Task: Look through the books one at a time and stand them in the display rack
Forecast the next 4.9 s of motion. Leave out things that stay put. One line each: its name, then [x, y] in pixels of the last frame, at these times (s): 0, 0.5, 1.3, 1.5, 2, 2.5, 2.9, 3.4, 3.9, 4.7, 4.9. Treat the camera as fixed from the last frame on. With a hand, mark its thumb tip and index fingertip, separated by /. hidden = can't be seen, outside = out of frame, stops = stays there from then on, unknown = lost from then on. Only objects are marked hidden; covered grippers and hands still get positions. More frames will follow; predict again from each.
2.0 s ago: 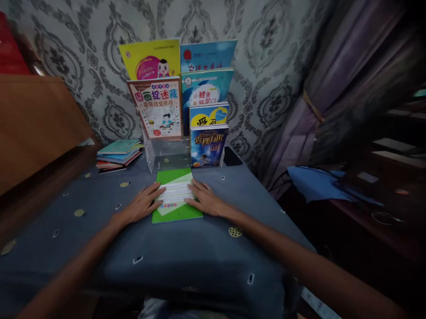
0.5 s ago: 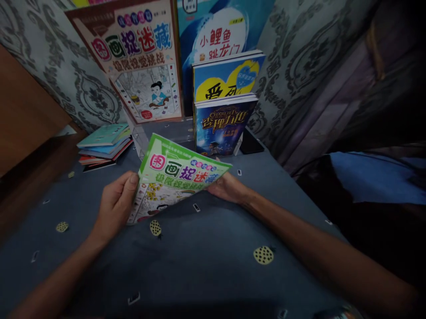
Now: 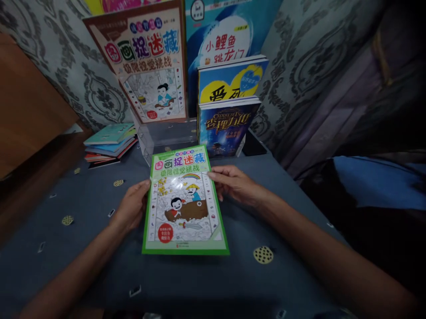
green-bordered picture puzzle book: [183, 198] [190, 205] [190, 209] [189, 208] [161, 218] [165, 214] [166, 213] [164, 217] [168, 214] [172, 209] [173, 209]
left hand: [157, 179]/[158, 187] [162, 186]/[160, 193] [168, 187]/[171, 182] [167, 187]/[171, 181] [191, 199]/[188, 191] [198, 205]/[194, 203] [197, 203]/[195, 202] [193, 208]/[195, 198] [192, 200]/[190, 184] [192, 194]/[192, 179] [193, 195]/[192, 180]
right hand: [207, 175]/[204, 183] [203, 187]/[219, 194] [187, 181]/[185, 168] [202, 177]/[197, 167] [209, 181]/[204, 189] [212, 180]/[205, 188] [217, 179]/[204, 178] [207, 192]/[201, 193] [195, 186]/[188, 185] [194, 188]/[186, 180] [194, 188]/[188, 180]

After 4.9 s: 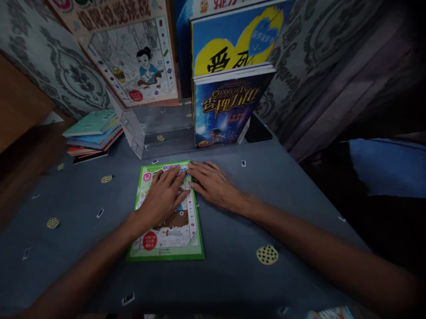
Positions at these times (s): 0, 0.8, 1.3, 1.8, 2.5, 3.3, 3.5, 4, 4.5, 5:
green-bordered picture puzzle book: [166, 206] [167, 200] [167, 187] [170, 189] [168, 191] [166, 194] [164, 191] [166, 190] [162, 191] [161, 192]
left hand: [188, 190]/[187, 173] [175, 248]/[198, 209] [175, 229]/[196, 201] [182, 230]/[191, 215] [183, 229]/[190, 219] [191, 169]/[192, 157] [183, 175]/[186, 161] [167, 174]/[169, 163] [165, 174]/[169, 163] [158, 173]/[163, 166]
right hand: [189, 183]/[182, 173] [190, 180]/[180, 171] [190, 178]/[182, 171] [195, 195]/[184, 195] [203, 241]/[194, 239] [204, 245]/[197, 245] [198, 228]/[189, 225] [181, 168]/[178, 157] [178, 212]/[178, 187] [176, 218]/[176, 192]

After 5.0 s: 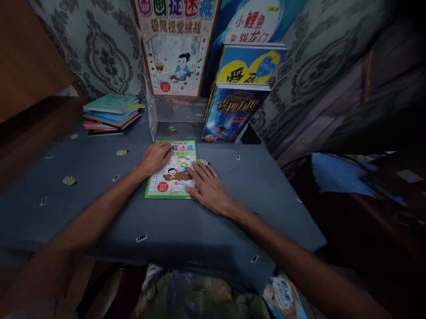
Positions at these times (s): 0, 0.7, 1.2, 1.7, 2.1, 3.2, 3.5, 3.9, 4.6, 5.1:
green-bordered picture puzzle book: [172, 167] [172, 170] [171, 169] [172, 170] [175, 171] [178, 167] [179, 156] [177, 120] [176, 121] [175, 88]
left hand: [171, 152]/[174, 149] [163, 148]/[166, 148] [156, 146]/[158, 145] stops
right hand: [185, 187]/[186, 169] [186, 189]/[187, 170] [187, 189]/[187, 171] [188, 156]/[191, 144] [189, 163]/[190, 150] [193, 160]/[195, 144] [198, 144]/[193, 137] [200, 115]/[195, 107] [200, 115]/[199, 122] [208, 84]/[210, 95]

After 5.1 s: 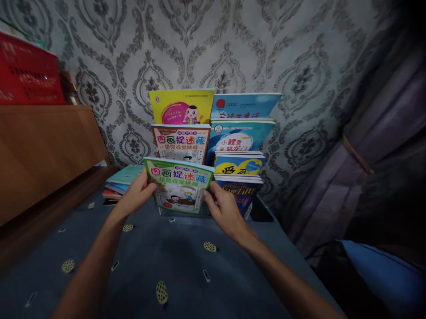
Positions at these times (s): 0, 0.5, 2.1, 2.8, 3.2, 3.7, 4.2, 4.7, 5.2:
green-bordered picture puzzle book: [178, 190] [183, 138] [181, 153] stops
left hand: [156, 183]/[163, 167] [154, 140]/[160, 132] [164, 151]/[157, 141] [164, 149]/[162, 141] [164, 148]/[163, 139] [158, 138]/[159, 145] [158, 135]/[160, 144] [156, 137]/[159, 145] [155, 139]/[159, 138]
right hand: [204, 190]/[206, 198] [209, 140]/[202, 140] [200, 156]/[201, 139] [199, 154]/[200, 139] [198, 160]/[195, 145] [200, 155]/[202, 139] [201, 155]/[204, 139] [197, 155]/[199, 143] [196, 158]/[195, 145]

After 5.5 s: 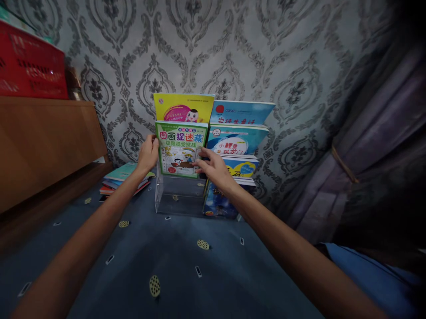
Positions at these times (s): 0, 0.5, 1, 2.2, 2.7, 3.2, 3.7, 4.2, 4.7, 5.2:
teal paperback book: [121, 173] [121, 173] [129, 172] [120, 183] [120, 185] [118, 198] [117, 203] [118, 211] [112, 245] [112, 245]
left hand: [156, 138]/[159, 138] [146, 152]/[149, 151] [139, 183]/[134, 178] [131, 195]/[129, 194] [128, 185]/[124, 180] [123, 202]/[121, 193] [112, 217]/[110, 206] [105, 218]/[97, 208] [105, 209]/[103, 207] [136, 180]/[138, 181]
right hand: [195, 159]/[195, 146] [193, 171]/[190, 160] [181, 243]/[173, 238] [184, 249]/[175, 247] stops

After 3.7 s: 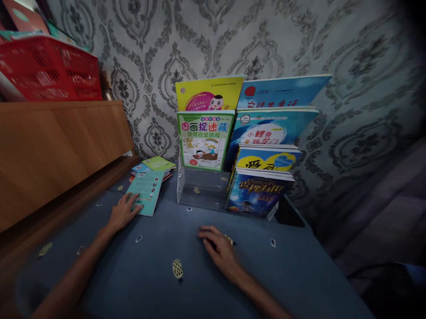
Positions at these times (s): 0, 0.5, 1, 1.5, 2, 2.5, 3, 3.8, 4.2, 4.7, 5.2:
teal paperback book: [144, 191] [145, 198] [141, 227] [141, 227] [141, 227] [141, 227] [141, 227] [143, 228] [143, 236] [165, 244] [202, 263]
thin lime-green book: [159, 164] [159, 164] [159, 164] [162, 162] [162, 162] hidden hidden [154, 172] stops
left hand: [140, 203]/[138, 194] [134, 203]/[128, 195] [134, 196]/[132, 194] [160, 172]/[162, 173] [162, 177]/[163, 172] unknown
right hand: [205, 240]/[196, 237] [205, 239]/[196, 237] [204, 238]/[196, 236] [205, 237]/[196, 235] [205, 239]/[196, 236] [206, 239]/[196, 237] [206, 239]/[195, 239] [206, 241]/[196, 241] [207, 242]/[197, 240] [203, 247]/[196, 235] [216, 232]/[209, 222]

